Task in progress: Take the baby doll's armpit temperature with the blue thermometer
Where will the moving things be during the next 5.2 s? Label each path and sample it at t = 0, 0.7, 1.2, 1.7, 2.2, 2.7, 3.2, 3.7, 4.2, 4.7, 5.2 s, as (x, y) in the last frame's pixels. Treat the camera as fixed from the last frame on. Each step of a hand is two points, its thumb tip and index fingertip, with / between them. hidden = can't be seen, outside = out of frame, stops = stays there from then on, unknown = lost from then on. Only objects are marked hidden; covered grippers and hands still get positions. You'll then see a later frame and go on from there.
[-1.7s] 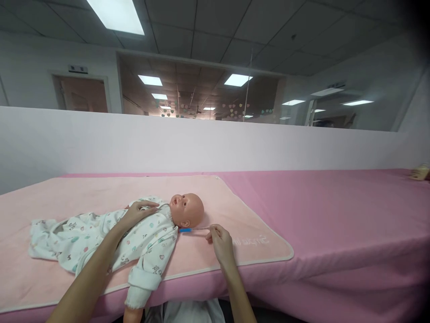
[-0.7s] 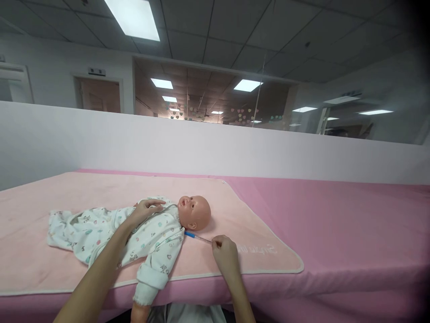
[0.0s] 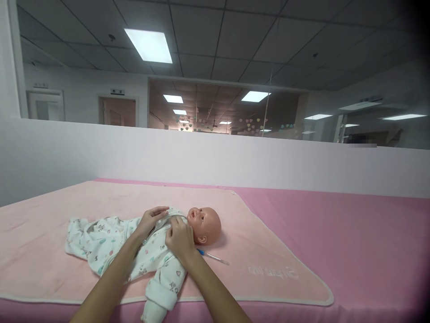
left hand: (169, 212)/(170, 208) (172, 219)/(173, 216) (172, 216)/(174, 215) (173, 225)/(178, 218) (173, 221)/(176, 220) (172, 221)/(174, 219) (174, 226)/(176, 220) (167, 218)/(171, 209) (163, 228)/(168, 221) (158, 218)/(161, 214) (159, 220)/(161, 217)
right hand: (173, 228)/(169, 224) (175, 224)/(170, 220) (174, 223)/(170, 219) (177, 223)/(172, 218) (176, 223)/(172, 218) (176, 226)/(172, 217) (179, 223)/(175, 216) (175, 226)/(170, 221) (165, 229)/(160, 228) (164, 228)/(160, 230) (163, 233)/(160, 231)

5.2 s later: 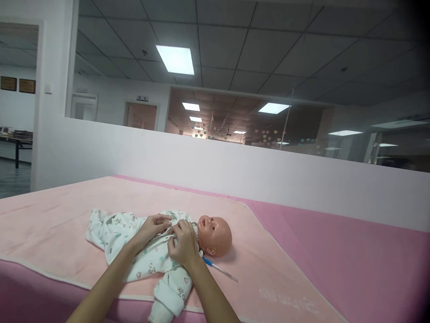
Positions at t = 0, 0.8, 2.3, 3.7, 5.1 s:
left hand: (172, 223)/(173, 220) (171, 236)/(177, 226) (172, 234)/(171, 227) (172, 238)/(173, 237) (154, 232)/(157, 231)
right hand: (174, 237)/(172, 235) (177, 230)/(174, 233) (176, 230)/(175, 233) (184, 227)/(179, 223) (155, 237)/(156, 237)

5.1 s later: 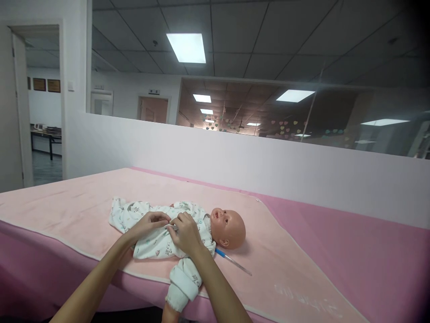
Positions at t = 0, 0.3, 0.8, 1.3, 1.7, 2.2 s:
left hand: (169, 221)/(172, 221) (167, 230)/(172, 222) (166, 229)/(173, 220) (165, 231)/(173, 222) (165, 231)/(173, 222) (165, 224)/(173, 219)

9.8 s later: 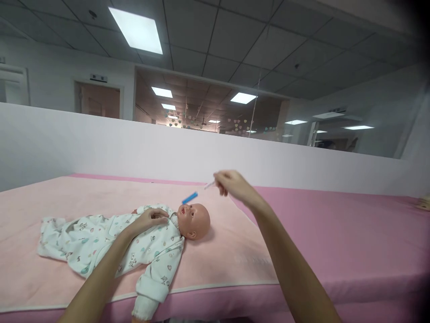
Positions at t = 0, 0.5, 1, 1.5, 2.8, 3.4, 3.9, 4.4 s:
blue-capped thermometer: (200, 192) (195, 179) (197, 160) (207, 144) (195, 177) (199, 171) (217, 165) (204, 242)
right hand: (216, 175)/(220, 186) (206, 163)/(216, 171) (211, 152)/(222, 160) (207, 154)/(218, 162) (211, 157)/(224, 166) (209, 159)/(221, 170) (208, 168)/(220, 178) (218, 226)/(224, 243)

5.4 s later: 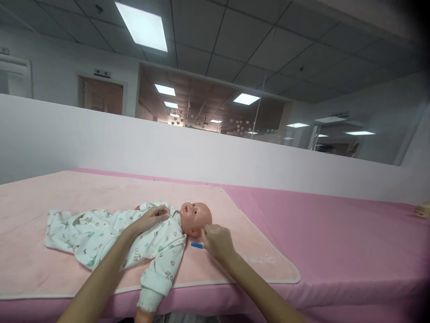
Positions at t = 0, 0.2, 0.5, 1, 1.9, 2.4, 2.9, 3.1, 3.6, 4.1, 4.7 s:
left hand: (169, 214)/(169, 215) (169, 213)/(170, 214) (167, 213)/(172, 213) (168, 210)/(172, 212) (167, 210)/(171, 211) (167, 210)/(168, 213) (167, 209)/(168, 214) (167, 209)/(168, 213) (167, 210)/(169, 212) (149, 206)/(147, 214) (153, 218)/(149, 224)
right hand: (204, 230)/(205, 235) (176, 219)/(173, 218) (167, 219)/(160, 213) (168, 217)/(161, 210) (167, 216)/(165, 207) (166, 214)/(165, 204) (167, 214)/(164, 200) (168, 213)/(166, 199) (169, 213)/(167, 201) (171, 216)/(163, 207) (152, 223)/(148, 222)

